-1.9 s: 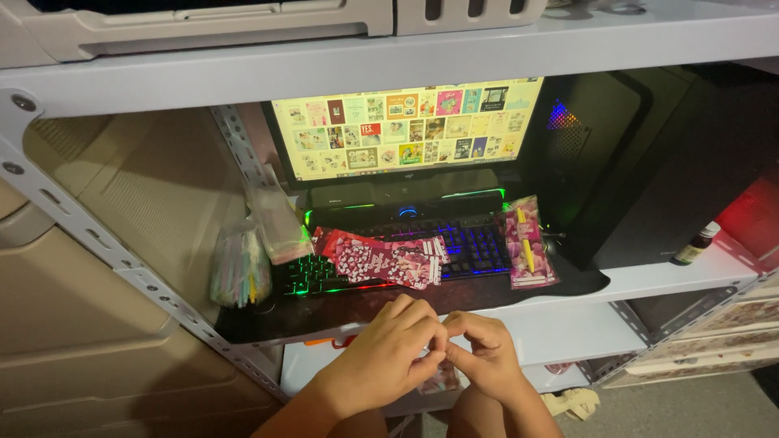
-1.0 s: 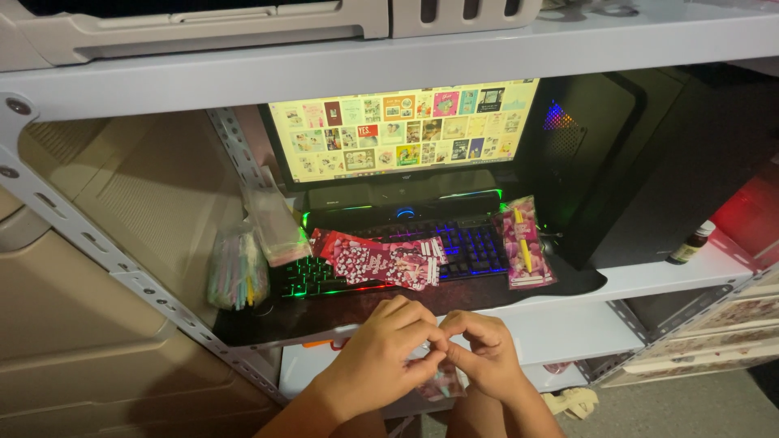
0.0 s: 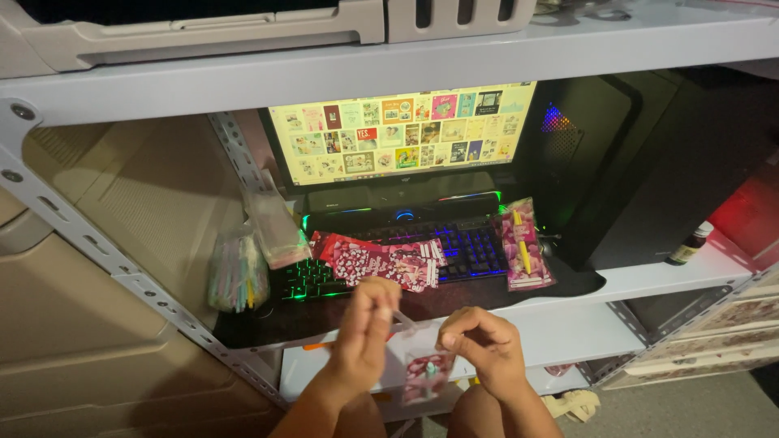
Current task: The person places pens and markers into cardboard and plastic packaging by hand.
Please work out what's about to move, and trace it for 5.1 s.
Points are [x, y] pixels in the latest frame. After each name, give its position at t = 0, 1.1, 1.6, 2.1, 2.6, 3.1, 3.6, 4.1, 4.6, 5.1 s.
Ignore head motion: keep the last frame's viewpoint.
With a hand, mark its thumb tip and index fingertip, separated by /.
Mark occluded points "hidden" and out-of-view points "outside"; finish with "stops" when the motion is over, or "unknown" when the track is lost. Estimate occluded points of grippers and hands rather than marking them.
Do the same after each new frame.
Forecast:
teal pen on pink Valentine card in clear sleeve: [425, 369] [437, 340] [438, 342] [438, 340] [436, 340] [412, 352] [402, 351] [404, 346] stops
left hand: [383, 308]/[388, 318] [370, 340]/[373, 295] [367, 308]/[388, 328] [342, 331]/[354, 319] [303, 342]/[289, 318] [400, 321]/[399, 322] [393, 317]/[394, 311] [392, 319]/[392, 306] [393, 317]/[392, 306] [393, 312]/[397, 313]
right hand: [446, 337]/[448, 344] [448, 309]/[478, 313] [453, 307]/[475, 313] [453, 305]/[474, 312] [448, 307]/[470, 313] [443, 315]/[460, 314] [433, 319]/[435, 315] [431, 316]/[431, 304] [431, 315]/[429, 306] [432, 308]/[431, 316]

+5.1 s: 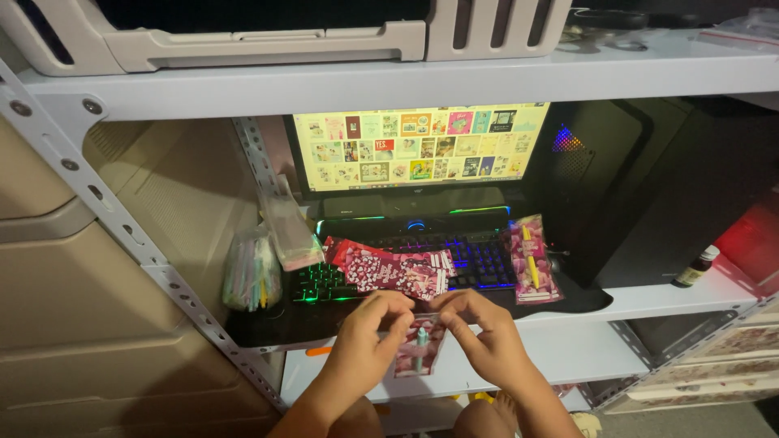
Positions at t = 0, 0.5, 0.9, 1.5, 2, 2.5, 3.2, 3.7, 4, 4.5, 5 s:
teal pen on pink Valentine card in clear sleeve: [420, 347] [420, 364] [424, 364] [429, 355] [417, 350] [429, 337] [537, 249] [530, 254] stops
left hand: [406, 316]/[409, 317] [408, 306]/[407, 311] [406, 307]/[405, 300] [420, 316]/[403, 278] [414, 306]/[400, 280] [413, 290]/[396, 264] [383, 361]/[378, 341] [325, 326]/[326, 314] [298, 280]/[299, 268] [295, 265]/[298, 268] [290, 264]/[293, 268]
right hand: [444, 314]/[443, 322] [451, 303]/[450, 309] [448, 303]/[443, 296] [442, 309]/[449, 277] [436, 312]/[445, 275] [446, 327]/[452, 301] [553, 247]/[555, 250] [487, 315]/[485, 311] [454, 322]/[450, 316] stops

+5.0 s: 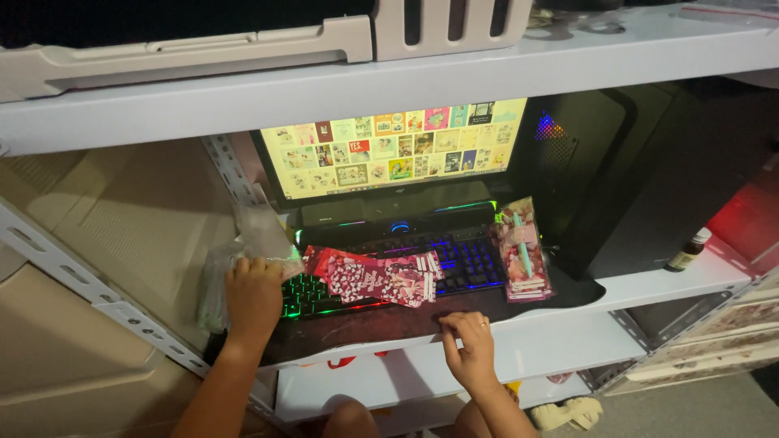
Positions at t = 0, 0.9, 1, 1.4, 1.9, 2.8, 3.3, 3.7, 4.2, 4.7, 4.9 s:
empty clear plastic sleeve: [268, 241] [300, 396] [300, 379] [323, 288] [345, 256] [351, 299] [337, 307] [313, 344] [254, 376] stops
yellow pen: hidden hidden hidden hidden hidden [228, 323] [218, 365] hidden hidden hidden [355, 403]
maroon Valentine card with small hearts: [380, 280] [380, 280] [380, 280] [380, 280] [380, 280] [380, 280] [380, 280] [380, 280] [380, 287] [412, 290] [400, 322]
left hand: [272, 278]/[275, 282] [342, 343]/[343, 346] [319, 320]/[320, 324] [264, 241]/[259, 227] [240, 321]/[241, 307] [226, 342]/[220, 332] [202, 386]/[194, 373] [362, 350]/[353, 320] [365, 356]/[358, 355] [391, 351]/[379, 332] [391, 353]/[384, 357]
right hand: [445, 326]/[440, 321] [375, 391]/[372, 381] [368, 389]/[371, 392] [393, 272]/[396, 283] [429, 228]/[431, 228] [436, 305]/[426, 290] [440, 314]/[437, 312] [429, 325]/[427, 322] [431, 301]/[441, 296] [453, 312]/[472, 284] [429, 355]/[447, 323]

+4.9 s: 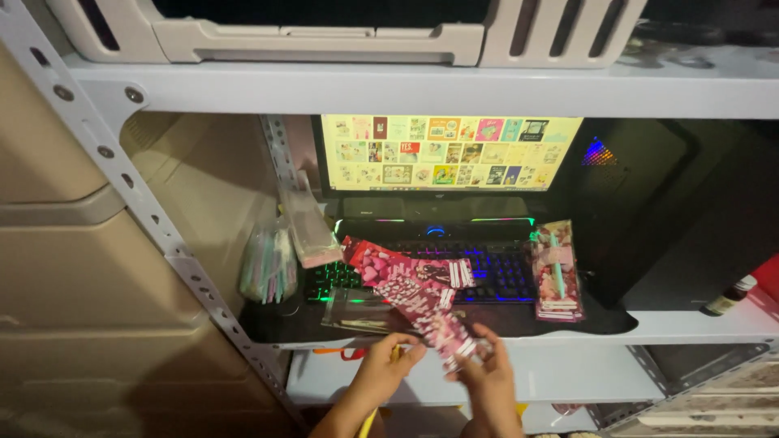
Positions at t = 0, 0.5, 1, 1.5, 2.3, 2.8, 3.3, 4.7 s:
yellow pen: [381, 389] [412, 378] [441, 368] [468, 358] [499, 312] [497, 315] [500, 320] [505, 326]
maroon Valentine card with small hearts: [431, 319] [405, 346] [363, 332] [362, 335] [427, 358] [430, 354] [434, 354] [442, 350]
left hand: [421, 347]/[413, 350] [411, 348]/[411, 346] [372, 337]/[356, 312] [373, 340]/[302, 289] [434, 377]/[436, 328] [432, 378]/[438, 328] [433, 382]/[444, 331] [435, 367]/[444, 324]

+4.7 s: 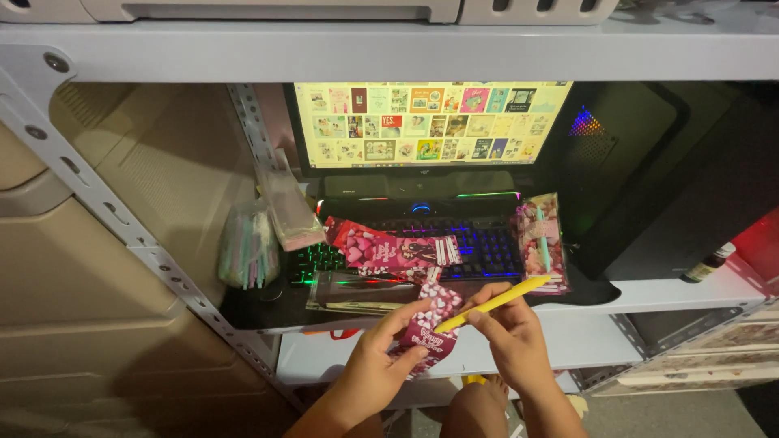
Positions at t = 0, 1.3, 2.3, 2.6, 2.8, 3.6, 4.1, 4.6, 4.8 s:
yellow pen: [492, 304] [477, 302] [460, 299] [447, 314] [446, 322] [439, 350] stops
maroon Valentine card with small hearts: [428, 331] [423, 360] [429, 349] [423, 354] [428, 357] [434, 358] [436, 359] [435, 353] [436, 353]
left hand: [422, 349]/[430, 305] [423, 369]/[439, 308] [424, 364]/[439, 302] [424, 371]/[435, 296] [427, 377]/[438, 301] [434, 375]/[440, 303] [440, 376]/[443, 304] stops
right hand: [469, 314]/[475, 302] [452, 330]/[460, 306] [457, 305]/[476, 241] [462, 299]/[459, 257] [472, 288]/[458, 266] [459, 305]/[451, 296] [464, 303]/[454, 294] [458, 303]/[453, 293] [458, 300]/[452, 291]

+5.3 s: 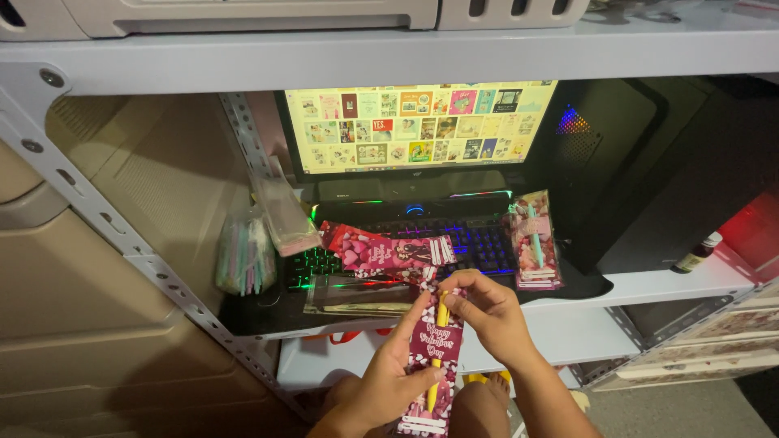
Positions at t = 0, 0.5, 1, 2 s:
empty clear plastic sleeve: [366, 297] [366, 297] [366, 297] [383, 339]
yellow pen: [438, 347] [436, 347] [445, 333] [493, 305]
maroon Valentine card with small hearts: [433, 350] [432, 348] [441, 334] [488, 306]
left hand: [442, 364]/[426, 294] [441, 364]/[423, 293] [393, 327]/[380, 294] [348, 318]/[362, 313]
right hand: [447, 297]/[442, 290] [446, 299]/[445, 276] [443, 330]/[441, 322] [497, 298]/[494, 284]

